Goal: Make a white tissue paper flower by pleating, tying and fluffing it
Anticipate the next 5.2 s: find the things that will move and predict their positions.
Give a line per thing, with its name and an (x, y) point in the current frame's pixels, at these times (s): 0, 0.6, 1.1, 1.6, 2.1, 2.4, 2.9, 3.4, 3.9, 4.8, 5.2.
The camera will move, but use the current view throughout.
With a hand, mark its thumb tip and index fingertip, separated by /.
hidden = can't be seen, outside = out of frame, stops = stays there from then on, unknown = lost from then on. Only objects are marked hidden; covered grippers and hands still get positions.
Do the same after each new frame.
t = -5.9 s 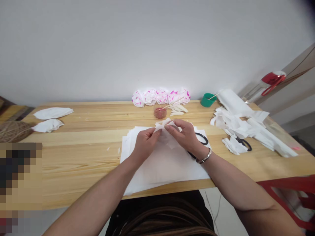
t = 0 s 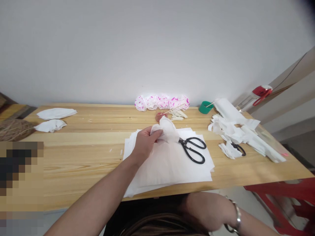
white tissue paper flower: (166, 129) (164, 126) (162, 125) (165, 127) (162, 124) (160, 123) (159, 120) (164, 125) (168, 129) (166, 132) (169, 135)
left hand: (163, 129)/(162, 131) (161, 128)/(159, 128) (162, 130)/(160, 133) (161, 138)/(166, 134) (159, 127)/(157, 130) (157, 126)/(155, 128) (159, 127)/(154, 125) (158, 137)/(164, 132) (150, 126)/(154, 125) (161, 129)/(160, 130) (165, 134)/(163, 133)
right hand: (188, 225)/(192, 229) (179, 118)/(177, 118) (167, 125)/(170, 123) (171, 125)/(174, 130) (166, 132)/(175, 138) (171, 129)/(173, 134) (178, 116)/(169, 132) (176, 121)/(170, 123) (172, 127)/(170, 122) (171, 130)/(170, 116) (173, 130)/(170, 126)

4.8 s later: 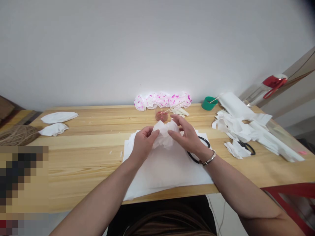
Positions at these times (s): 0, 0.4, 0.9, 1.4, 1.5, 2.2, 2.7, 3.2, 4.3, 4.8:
left hand: (159, 130)/(159, 130) (164, 135)/(163, 134) (161, 131)/(159, 131) (163, 132)/(161, 133) (163, 132)/(160, 133) (158, 128)/(156, 130) (154, 125)/(155, 129) (157, 128)/(159, 134) stops
right hand: (170, 131)/(169, 116) (173, 130)/(169, 126) (180, 120)/(179, 117) (175, 126)/(176, 127) (178, 123)/(179, 124) (164, 146)/(167, 135) (167, 141)/(175, 140) (169, 128)/(174, 116) (174, 124)/(174, 129) (164, 143)/(161, 137)

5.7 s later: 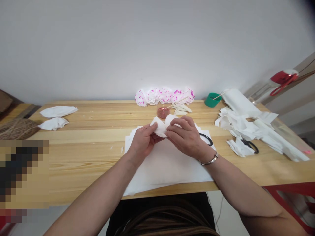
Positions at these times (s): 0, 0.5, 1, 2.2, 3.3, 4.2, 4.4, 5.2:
left hand: (158, 123)/(162, 125) (158, 122)/(161, 125) (156, 122)/(159, 124) (159, 123)/(161, 124) (167, 129)/(171, 127) (168, 130)/(172, 128) (168, 130)/(172, 128) (167, 130)/(170, 131)

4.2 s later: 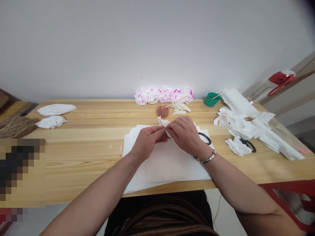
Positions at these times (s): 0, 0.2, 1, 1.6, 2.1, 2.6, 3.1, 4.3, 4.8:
left hand: (167, 128)/(171, 127) (167, 129)/(171, 127) (166, 128)/(169, 129) (164, 127)/(167, 128) (168, 130)/(170, 133) (164, 126)/(166, 134) (163, 125)/(165, 130) (162, 125)/(164, 133) (169, 131)/(168, 135)
right hand: (169, 129)/(168, 131) (169, 128)/(168, 131) (170, 128)/(169, 131) (172, 123)/(172, 125) (167, 132)/(171, 125) (172, 129)/(170, 131) (177, 121)/(176, 123) (180, 115)/(178, 120) (172, 123)/(172, 122)

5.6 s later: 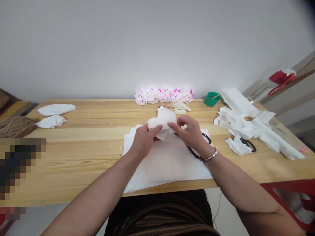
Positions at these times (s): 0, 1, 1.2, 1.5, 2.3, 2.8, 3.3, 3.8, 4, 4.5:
white tissue paper flower: (163, 123) (167, 130) (165, 129) (165, 131) (169, 128) (166, 126) (167, 125) (163, 122) stops
left hand: (163, 124)/(163, 123) (160, 122)/(165, 128) (151, 117)/(162, 123) (160, 122)/(161, 128) (166, 127)/(169, 131) (166, 127)/(167, 126) (163, 125)/(166, 125) (166, 129)/(169, 129) stops
right hand: (169, 123)/(178, 128) (175, 119)/(175, 124) (175, 118)/(176, 125) (173, 120)/(175, 127) (177, 115)/(183, 127) (172, 121)/(174, 119) (178, 118)/(178, 113) (169, 128)/(168, 131) stops

